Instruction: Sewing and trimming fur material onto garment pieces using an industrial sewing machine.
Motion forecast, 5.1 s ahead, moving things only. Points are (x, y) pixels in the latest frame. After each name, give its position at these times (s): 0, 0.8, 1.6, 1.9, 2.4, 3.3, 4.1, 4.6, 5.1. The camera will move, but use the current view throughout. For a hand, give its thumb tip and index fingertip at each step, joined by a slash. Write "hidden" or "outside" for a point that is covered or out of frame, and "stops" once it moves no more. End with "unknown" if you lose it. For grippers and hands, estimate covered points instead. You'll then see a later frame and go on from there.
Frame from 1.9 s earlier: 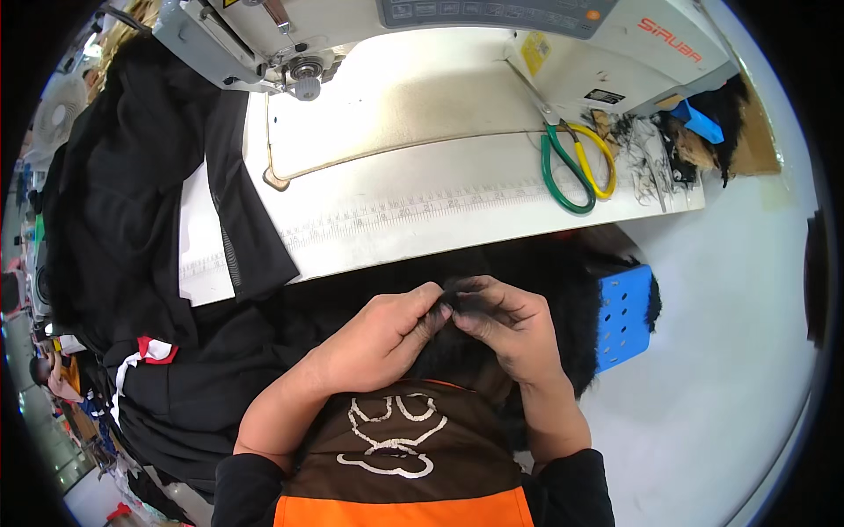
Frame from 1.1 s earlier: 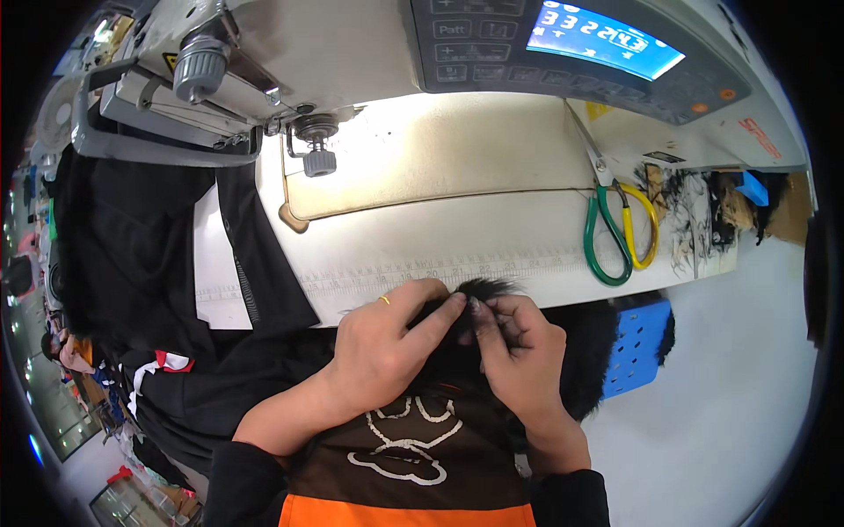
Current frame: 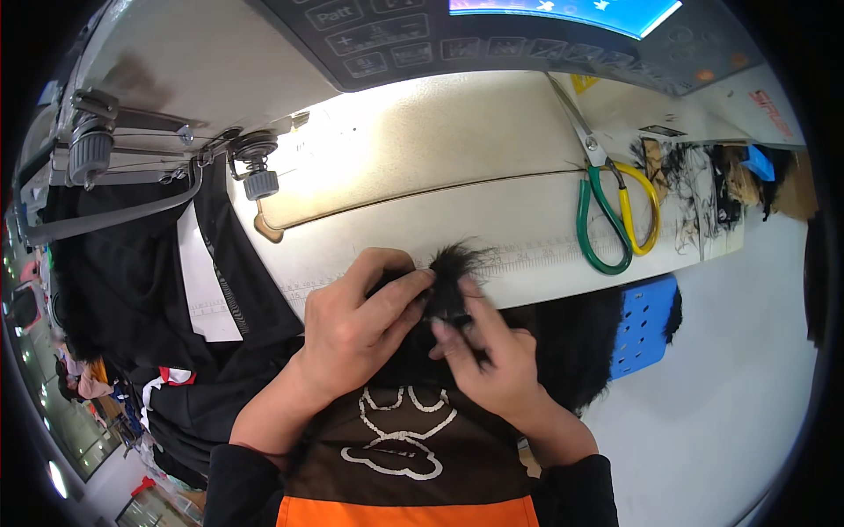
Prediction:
black fur strip: (446, 287) (442, 286) (378, 292) (347, 296) (342, 296) (331, 292) (330, 294) (335, 282) (326, 259)
left hand: (415, 298)/(424, 273) (412, 292)/(421, 268) (294, 323)/(293, 298) (251, 331)/(246, 310) (250, 334)/(241, 311) (235, 337)/(230, 301) (239, 338)/(233, 306) (246, 329)/(238, 319) (245, 319)/(231, 302)
right hand: (439, 327)/(463, 268) (431, 329)/(454, 263) (486, 306)/(477, 255) (506, 307)/(498, 255) (512, 304)/(504, 253) (512, 303)/(503, 253) (512, 302)/(502, 250) (513, 302)/(505, 254) (491, 232)/(491, 202)

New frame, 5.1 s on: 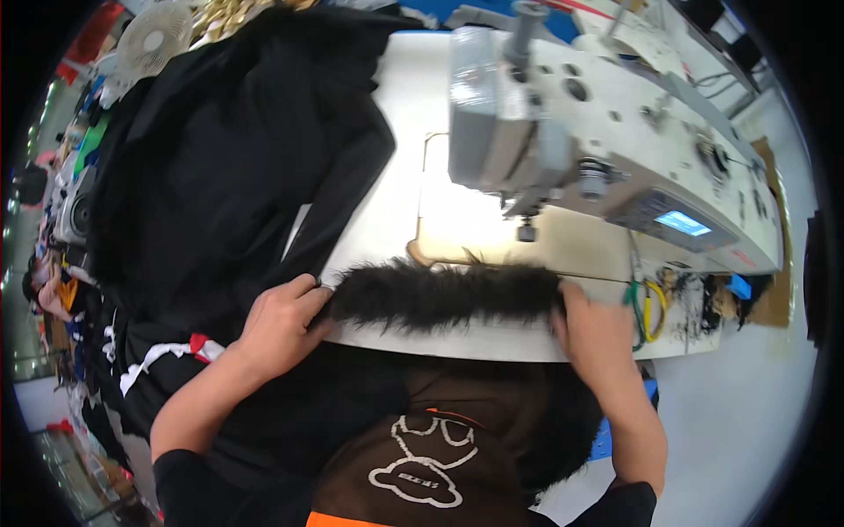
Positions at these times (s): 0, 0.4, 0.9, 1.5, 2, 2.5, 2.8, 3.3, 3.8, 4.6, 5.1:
green and yellow handled scissors: (642, 296) (637, 288) (618, 351) (563, 325) (556, 317) (558, 313) (561, 306) (592, 323) (570, 360) (672, 351) (595, 354)
black fur strip: (442, 295) (509, 256) (500, 258) (498, 257) (498, 257) (495, 258) (495, 256) (464, 302) (529, 344) (566, 323) (551, 317)
left hand: (330, 322)/(324, 300) (517, 257)/(513, 257) (520, 250)/(507, 262) (519, 251)/(510, 263) (518, 248)/(510, 269) (515, 254)/(514, 270) (520, 251)/(516, 268) (502, 250)/(503, 260) (544, 334)/(550, 294) (517, 322)/(500, 338) (531, 336)/(528, 330)
right hand: (559, 311)/(566, 290) (637, 299)/(656, 270) (617, 365)/(625, 325) (550, 342)/(545, 327) (542, 337)/(545, 314) (544, 327)/(546, 317) (542, 317)/(548, 312) (585, 351)/(577, 338) (519, 371)/(557, 345) (645, 328)/(666, 322) (565, 347)/(594, 329)

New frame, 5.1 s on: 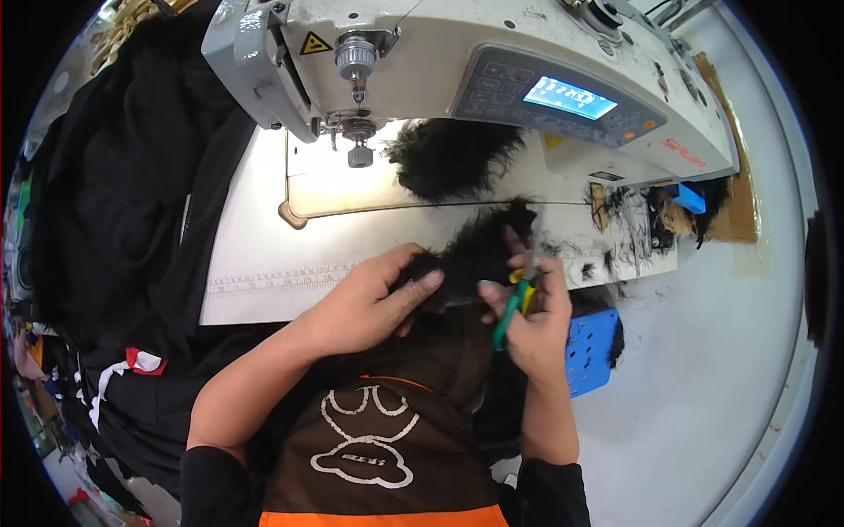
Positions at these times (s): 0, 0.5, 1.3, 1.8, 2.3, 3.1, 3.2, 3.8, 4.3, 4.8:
green and yellow handled scissors: (518, 290) (585, 260) (649, 282) (642, 283) (650, 306) (642, 297) (641, 295) (607, 291) (591, 309) (758, 210)
black fur strip: (468, 257) (478, 250) (411, 246) (359, 239) (348, 241) (306, 235) stops
short black fur strip: hidden hidden hidden hidden hidden (463, 243) (461, 242) (474, 247) (576, 244) (553, 237)
left hand: (435, 280)/(434, 275) (401, 260)/(398, 280) (322, 247)/(323, 227) (254, 223)/(266, 213) (211, 224)/(220, 209) (355, 304)/(369, 277) (356, 308)/(370, 280) (363, 306)/(369, 283) (496, 347)/(513, 336) (465, 288)/(474, 274)
right hand: (483, 287)/(514, 262) (551, 250)/(576, 238) (616, 265)/(637, 256) (606, 270)/(627, 255) (616, 308)/(634, 262) (614, 304)/(622, 264) (613, 303)/(621, 264) (576, 288)/(581, 271) (545, 300)/(570, 298) (743, 195)/(753, 202)

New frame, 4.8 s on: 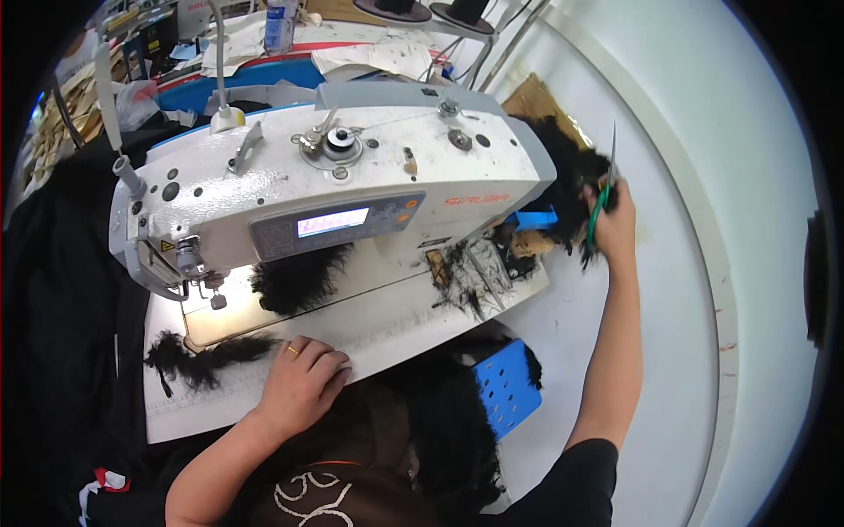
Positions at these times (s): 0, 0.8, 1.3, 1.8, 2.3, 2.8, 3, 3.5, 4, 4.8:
green and yellow handled scissors: (605, 191) (373, 375) (316, 380) (302, 381) (299, 379) (300, 380) (293, 384) (270, 392) (434, 307) (419, 293)
short black fur strip: (397, 310) (356, 314) (299, 328) (287, 332) (287, 333) (292, 332) (286, 337) (280, 345) (282, 349) (293, 340)
left hand: (342, 374)/(342, 362) (273, 376)/(273, 356) (204, 393)/(204, 377) (220, 377)/(206, 359) (188, 351)/(181, 345) (212, 376)/(215, 342) (218, 364)/(219, 347) (221, 371)/(233, 347) (206, 377)/(219, 362) (217, 376)/(222, 356)
right hand: (584, 187)/(598, 187) (396, 373)/(361, 359) (334, 378)/(297, 373) (326, 377)/(287, 372) (319, 373)/(283, 370) (322, 373)/(286, 368) (319, 379)/(277, 372) (294, 379)/(262, 377) (419, 321)/(438, 287) (286, 293)/(276, 273)

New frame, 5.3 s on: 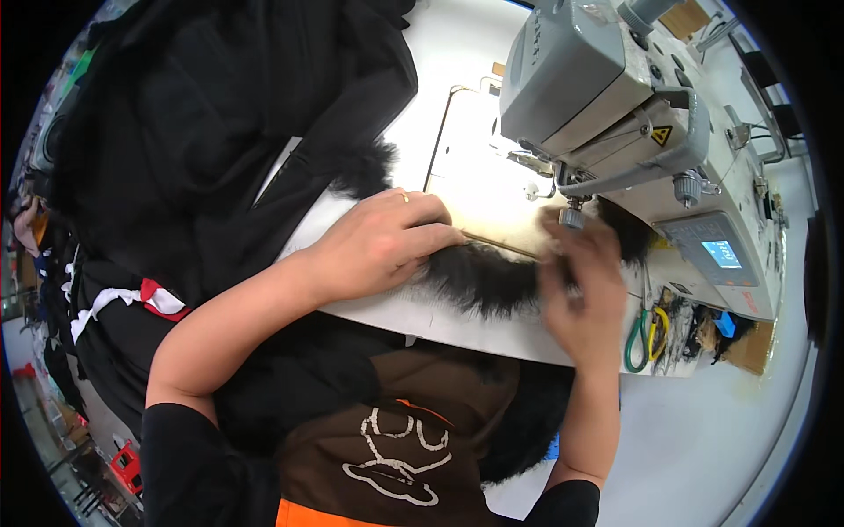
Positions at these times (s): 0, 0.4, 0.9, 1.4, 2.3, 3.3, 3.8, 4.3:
black fur strip: (422, 237) (435, 204) (425, 200) (438, 198) (450, 203) (458, 210) (460, 209) (466, 191)
short black fur strip: (527, 281) (521, 243) (523, 235) (507, 226) (516, 227) (513, 233) (514, 228) (516, 211)
left hand: (421, 247)/(455, 235) (449, 224)/(474, 181) (451, 216)/(472, 197) (455, 198)/(470, 185) (452, 202)/(472, 194) (466, 201)/(461, 191) (467, 202)/(466, 191) (470, 186)/(463, 176)
right hand: (553, 250)/(547, 219) (523, 236)/(518, 216) (519, 229)/(514, 207) (507, 217)/(506, 199) (503, 213)/(503, 199) (497, 221)/(506, 209) (498, 215)/(502, 204) (505, 214)/(509, 205)

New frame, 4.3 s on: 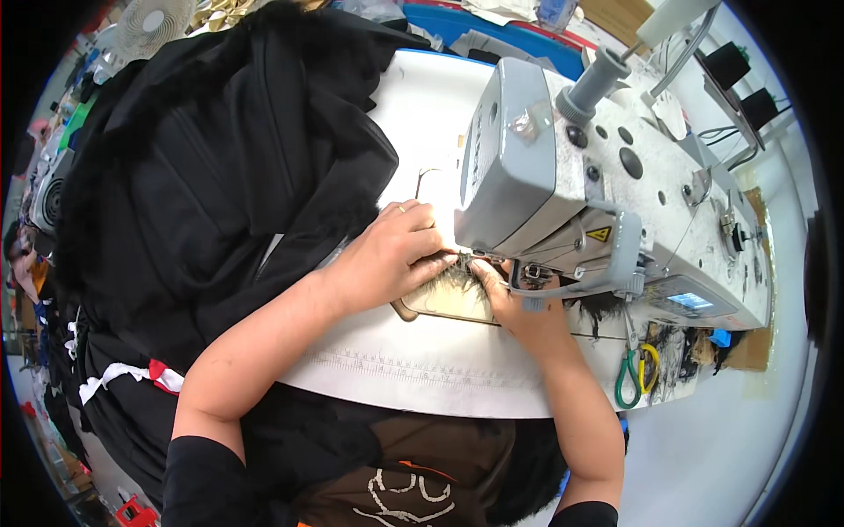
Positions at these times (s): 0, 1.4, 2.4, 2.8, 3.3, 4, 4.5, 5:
black fur strip: (442, 267) (443, 252) (446, 254) (440, 250) (446, 251) (446, 247) (455, 252) (425, 301)
short black fur strip: (494, 273) (504, 276) (505, 277) (498, 274) (506, 281) (511, 280) (523, 285) (490, 313)
left hand: (444, 262)/(437, 254) (450, 253)/(442, 242) (452, 251)/(438, 244) (445, 253)/(434, 245) (450, 248)/(438, 241) (448, 250)/(439, 240) (445, 253)/(438, 240) (432, 308)/(433, 290)
right hand: (484, 279)/(487, 269) (508, 274)/(499, 252) (504, 273)/(507, 247) (509, 277)/(491, 250) (508, 270)/(498, 243) (542, 287)/(543, 259) (516, 282)/(520, 264) (481, 310)/(480, 296)

